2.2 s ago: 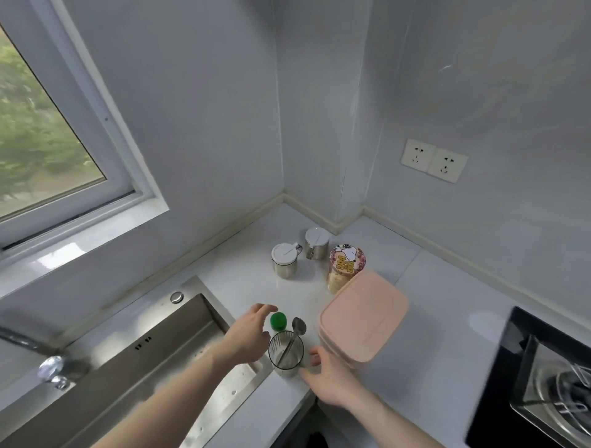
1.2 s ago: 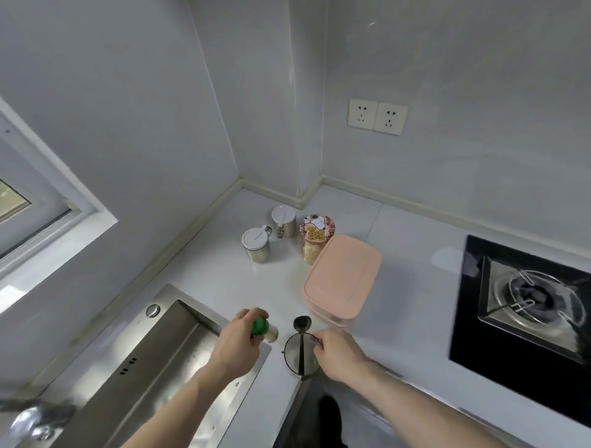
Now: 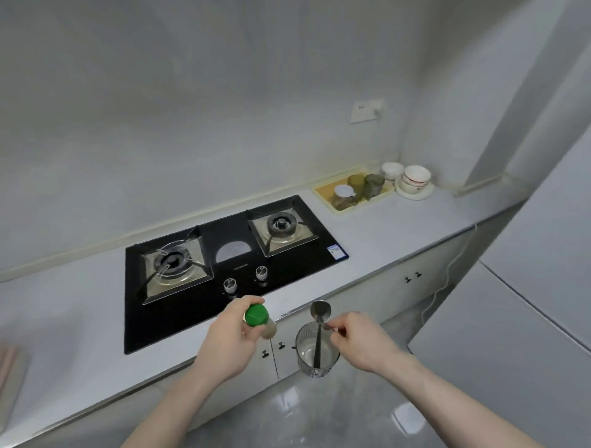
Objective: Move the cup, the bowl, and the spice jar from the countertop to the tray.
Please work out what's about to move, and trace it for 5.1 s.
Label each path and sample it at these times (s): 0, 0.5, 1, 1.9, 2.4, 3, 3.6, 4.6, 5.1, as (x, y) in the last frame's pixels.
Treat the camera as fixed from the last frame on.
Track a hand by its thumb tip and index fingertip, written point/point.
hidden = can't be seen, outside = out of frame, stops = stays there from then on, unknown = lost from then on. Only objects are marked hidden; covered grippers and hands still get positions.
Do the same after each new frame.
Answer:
small spice jar with green cap: (260, 321) (357, 251) (381, 209) (375, 201) (372, 198) (369, 193) (366, 197) (338, 203) (343, 202)
gray ribbed glass cup with spoon: (317, 349) (415, 283) (437, 232) (419, 196) (410, 177) (393, 166) stops
left hand: (263, 326)/(265, 302) (361, 255)/(366, 237) (383, 212)/(388, 199) (378, 200)/(376, 192) (375, 198)/(373, 190) (370, 194)/(373, 184) (368, 197)/(368, 189) (343, 201)/(334, 194) (360, 224)/(348, 213)
right hand: (335, 331)/(334, 338) (431, 275)/(431, 284) (453, 228)/(449, 234) (427, 192)/(425, 200) (420, 176)/(416, 180) (402, 166)/(400, 172) (399, 167)/(398, 169) (399, 201)/(395, 197) (381, 205)/(371, 199)

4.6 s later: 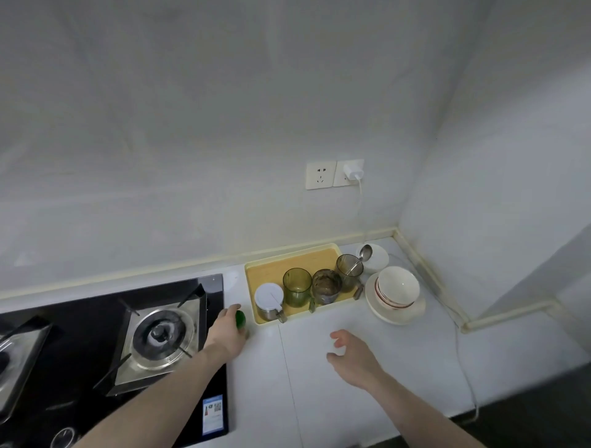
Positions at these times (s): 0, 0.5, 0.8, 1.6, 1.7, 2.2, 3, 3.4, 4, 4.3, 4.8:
left hand: (242, 327)/(238, 305) (212, 423)/(204, 387) outside unknown
right hand: (329, 353)/(330, 337) (263, 391)/(259, 362) outside unknown

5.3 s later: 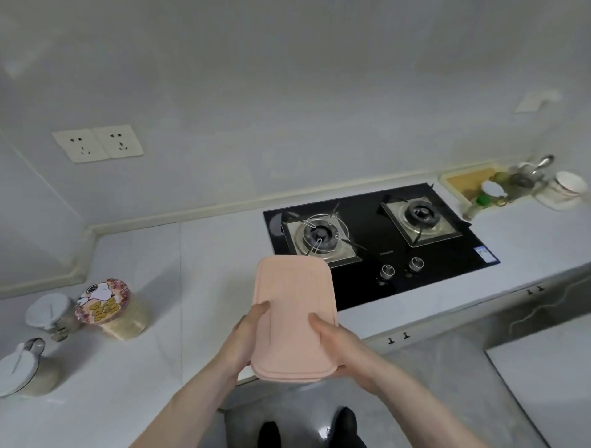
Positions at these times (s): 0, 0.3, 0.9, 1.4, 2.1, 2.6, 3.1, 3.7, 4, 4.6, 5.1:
stacked food containers with pink lids: (295, 319) (360, 308) outside outside outside outside outside outside outside outside outside
left hand: (267, 303)/(279, 312) (335, 286)/(342, 297) (566, 305)/(575, 321) outside outside outside outside/(574, 219) (574, 221)/(562, 228) (561, 199)/(552, 205) (563, 201)/(546, 209) (558, 197)/(540, 206)
right hand: (311, 315)/(305, 323) (381, 309)/(366, 316) outside outside outside outside outside/(590, 236) outside/(589, 224) (590, 211)/(588, 220) (573, 202)/(573, 216) (563, 201)/(566, 216)

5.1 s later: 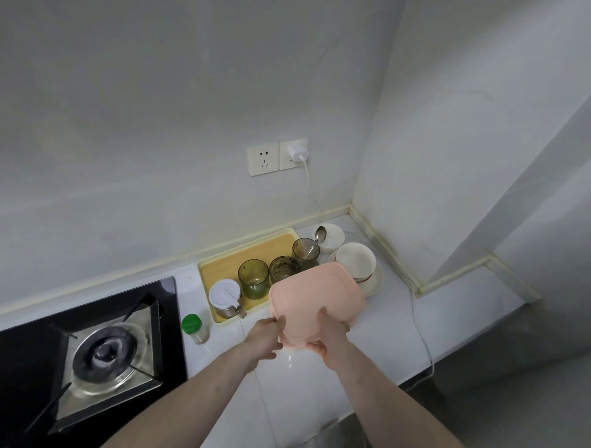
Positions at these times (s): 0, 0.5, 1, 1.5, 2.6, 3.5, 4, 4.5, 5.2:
left hand: (283, 315)/(278, 321) (270, 344)/(275, 350) outside unknown
right hand: (315, 307)/(334, 322) (325, 302)/(330, 320) outside unknown

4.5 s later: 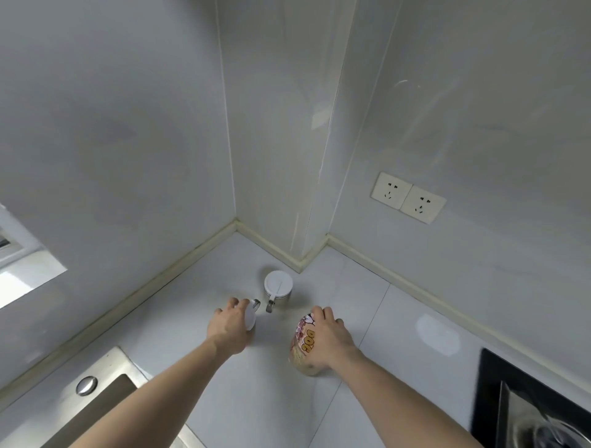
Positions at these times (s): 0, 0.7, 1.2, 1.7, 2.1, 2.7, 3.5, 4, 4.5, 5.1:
seasoning pot with white lid and handle: (248, 318) (259, 381) (280, 392) (298, 391) (387, 438) outside hidden hidden hidden outside
jar with cartoon dog lid: (308, 343) (344, 422) (367, 444) outside outside outside hidden hidden hidden hidden
left hand: (254, 325)/(250, 303) (272, 395)/(263, 372) (293, 412)/(286, 387) (308, 414)/(308, 375) outside/(406, 410) outside unknown
right hand: (296, 358)/(313, 317) outside/(355, 392) outside/(403, 423) outside/(406, 445) outside outside unknown

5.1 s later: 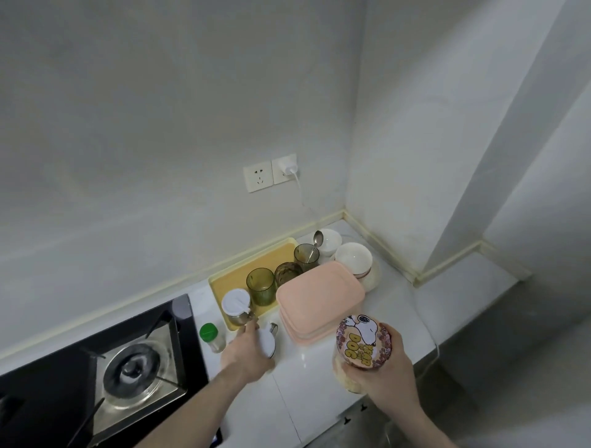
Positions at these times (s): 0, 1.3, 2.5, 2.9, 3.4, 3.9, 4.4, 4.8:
jar with cartoon dog lid: (361, 350) (385, 313) (381, 291) (387, 296) (387, 296) hidden hidden hidden
left hand: (273, 362)/(255, 322) (266, 372)/(262, 324) (263, 368)/(265, 321) (262, 372)/(262, 322) outside/(216, 421) outside unknown
right hand: (339, 367)/(370, 330) (365, 315)/(405, 306) (370, 314)/(392, 278) (378, 328)/(408, 305) (290, 401)/(292, 363) outside unknown

